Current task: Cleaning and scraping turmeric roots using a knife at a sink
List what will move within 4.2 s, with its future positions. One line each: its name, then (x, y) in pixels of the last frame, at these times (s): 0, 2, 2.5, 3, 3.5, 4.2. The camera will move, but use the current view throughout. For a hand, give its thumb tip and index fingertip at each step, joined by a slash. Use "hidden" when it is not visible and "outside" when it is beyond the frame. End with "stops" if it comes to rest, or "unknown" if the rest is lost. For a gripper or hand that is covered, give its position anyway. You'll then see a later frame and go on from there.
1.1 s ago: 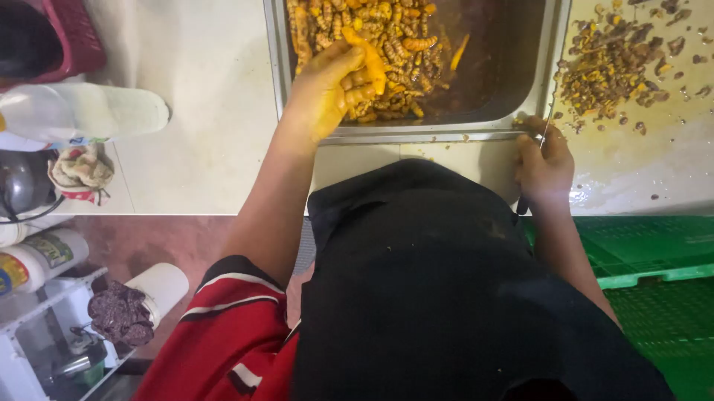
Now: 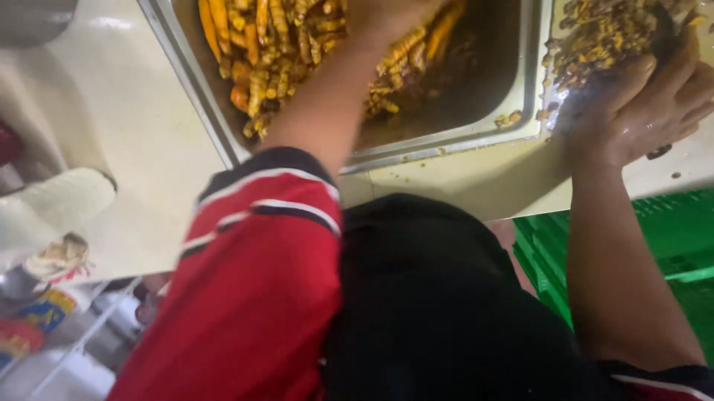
black-handled knife: (663, 61) (653, 69) (649, 154) (654, 155) (660, 157) (676, 79)
heap of turmeric roots: hidden hidden (367, 81) (364, 84) (369, 71) (345, 94)
long ridged turmeric root: hidden hidden hidden hidden (402, 55) (395, 125)
right hand: (645, 63)/(691, 37) (635, 64)/(680, 43) (644, 60)/(690, 44) (648, 63)/(682, 45) (643, 65)/(691, 49) (676, 87)/(686, 46)

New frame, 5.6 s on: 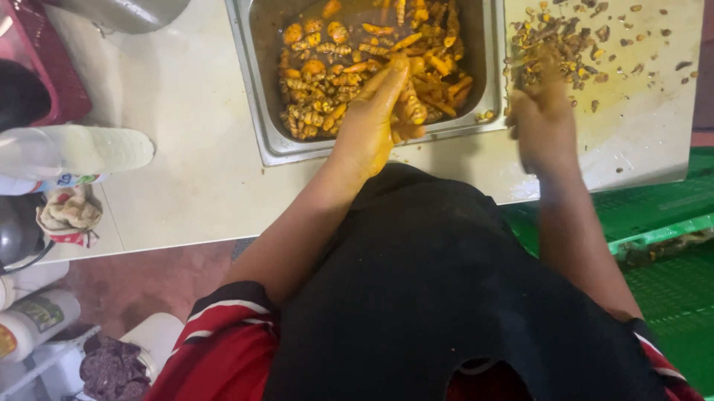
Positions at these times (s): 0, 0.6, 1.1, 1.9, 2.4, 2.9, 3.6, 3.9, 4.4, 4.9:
black-handled knife: (521, 117) (424, 133) (433, 128) (478, 100) (519, 108) (454, 113) (450, 111) (445, 110) (547, 121) (446, 109)
long ridged turmeric root: (411, 98) (407, 84) (415, 82) (432, 106) (420, 112) (424, 109) (418, 117) (417, 102) (421, 119) (428, 107)
left hand: (402, 65)/(421, 63) (388, 50)/(419, 61) (400, 61)/(424, 53) (421, 69)/(436, 96) (419, 92)/(438, 102) (437, 103)/(447, 101) (421, 106)/(434, 93) (423, 107)/(437, 94) (421, 100)/(427, 92) (425, 99)/(433, 83)
right hand: (521, 96)/(529, 50) (425, 148)/(419, 105) (433, 143)/(429, 102) (479, 105)/(476, 59) (515, 85)/(497, 74) (465, 131)/(456, 90) (460, 128)/(461, 66) (451, 129)/(452, 82) (511, 99)/(528, 50) (452, 130)/(449, 86)

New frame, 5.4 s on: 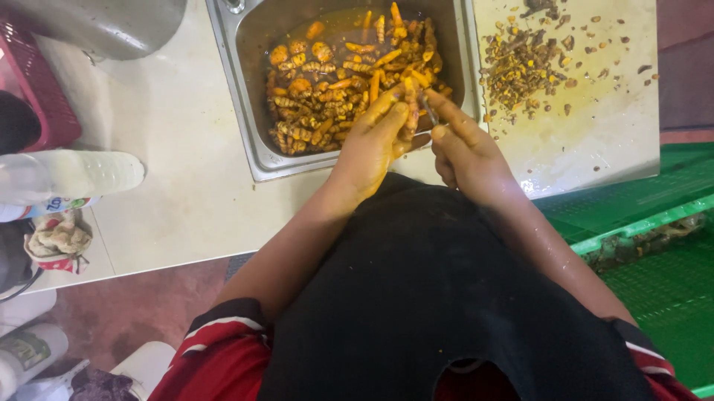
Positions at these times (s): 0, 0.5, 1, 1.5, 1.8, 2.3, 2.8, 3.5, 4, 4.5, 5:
black-handled knife: (434, 118) (425, 126) (503, 129) (498, 159) (502, 161) (506, 164) (458, 135) (478, 152) (481, 146) (491, 156) (501, 147)
long ridged turmeric root: (411, 109) (405, 108) (391, 85) hidden hidden hidden hidden hidden hidden hidden hidden
slender turmeric root: hidden hidden hidden hidden hidden (342, 85) (404, 95) hidden hidden hidden hidden
left hand: (408, 105)/(410, 88) (403, 103)/(403, 87) (408, 97)/(391, 76) (284, 122)/(300, 96) (278, 119)/(288, 97) (345, 90)/(343, 75) (408, 111)/(403, 90) (282, 111)/(279, 104) (325, 93)/(335, 84) (295, 110)/(295, 100) (323, 84)/(326, 84)
right hand: (442, 133)/(432, 97) (433, 138)/(425, 105) (509, 89)/(519, 50) (506, 125)/(516, 100) (509, 125)/(520, 104) (513, 128)/(519, 99) (451, 142)/(452, 93) (478, 124)/(467, 104) (475, 124)/(478, 88) (487, 129)/(484, 95) (503, 119)/(496, 93)

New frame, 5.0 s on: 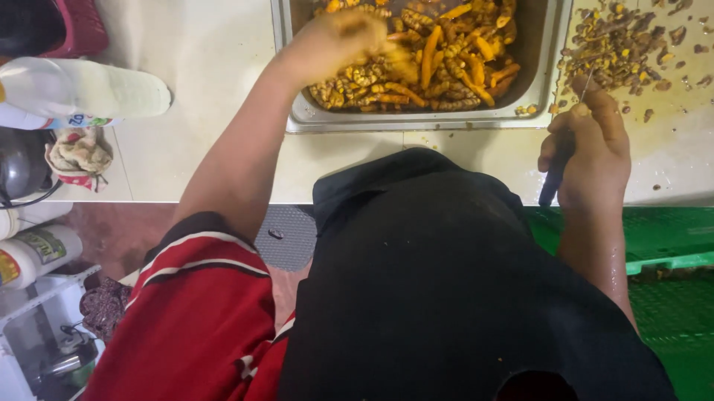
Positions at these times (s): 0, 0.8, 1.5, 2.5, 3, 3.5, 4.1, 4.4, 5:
black-handled knife: (564, 145) (539, 138) (600, 138) (639, 133) (646, 136) (643, 144) (637, 144) (636, 148) (627, 152)
heap of turmeric roots: (418, 58) (418, 58) (418, 58) (410, 17) outside (433, 34) (447, 23) (450, 11) outside
left hand: (375, 32)/(377, 32) (401, 43)/(414, 34) (420, 94)/(423, 93) unknown
right hand: (578, 113)/(577, 79) (545, 114)/(546, 77) (611, 80)/(632, 62) (644, 118)/(649, 110) (653, 115)/(654, 111) (659, 123)/(654, 114) (653, 121)/(650, 113) (654, 124)/(656, 117) (656, 120)/(648, 115)

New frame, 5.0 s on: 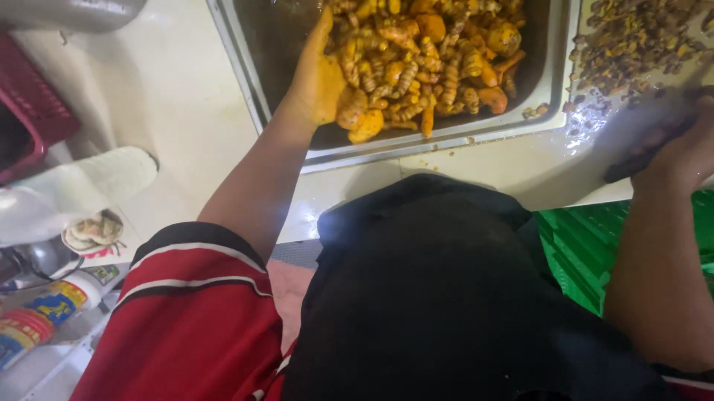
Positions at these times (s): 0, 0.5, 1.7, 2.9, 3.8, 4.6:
black-handled knife: (658, 141) (658, 143) (649, 168) (455, 184) (479, 195) (565, 196)
heap of turmeric roots: (424, 61) (423, 71) (403, 122) stops
ringed turmeric root: hidden hidden (361, 87) (435, 146) (451, 172) (457, 178)
left hand: (329, 11)/(382, 28) (367, 29)/(367, 26) (381, 83)/(364, 74) (431, 115)/(440, 135) (451, 176)/(460, 160) (447, 188)/(463, 133)
right hand: (694, 102)/(684, 95) (689, 103)/(690, 104) outside (459, 196)/(463, 160) (483, 218)/(486, 155) (566, 196)/(606, 113)

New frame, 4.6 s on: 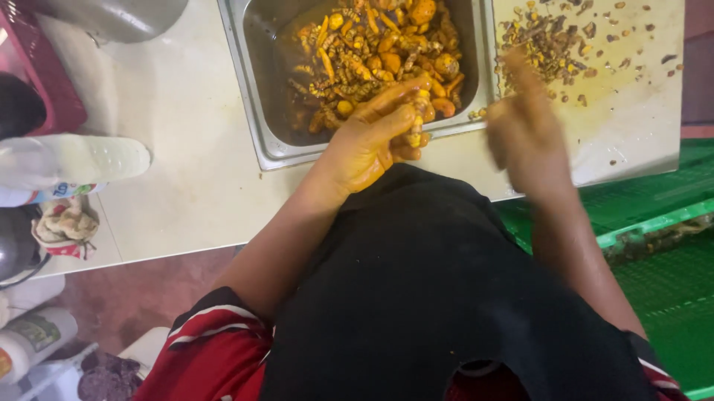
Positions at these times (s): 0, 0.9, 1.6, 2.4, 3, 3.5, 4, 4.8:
black-handled knife: (500, 117) (440, 124) (547, 126) (437, 131) (521, 112) (496, 108) (453, 113) (437, 119)
ringed turmeric root: (419, 114) (420, 111) (408, 104) (416, 130) hidden hidden hidden hidden
brownish turmeric root: hidden hidden hidden hidden hidden (365, 89) (403, 92) (416, 105)
left hand: (411, 113)/(422, 83) (408, 109)/(422, 87) (396, 103)/(414, 74) (416, 114)/(419, 105) (353, 101)/(357, 97) (370, 93)/(363, 91) (390, 89)/(408, 86) (412, 108)/(427, 103)
right hand: (499, 112)/(513, 49) (444, 136)/(433, 88) (562, 84)/(589, 27) (435, 141)/(430, 109) (517, 108)/(538, 64) (492, 117)/(496, 82) (455, 126)/(447, 93) (449, 131)/(438, 94)

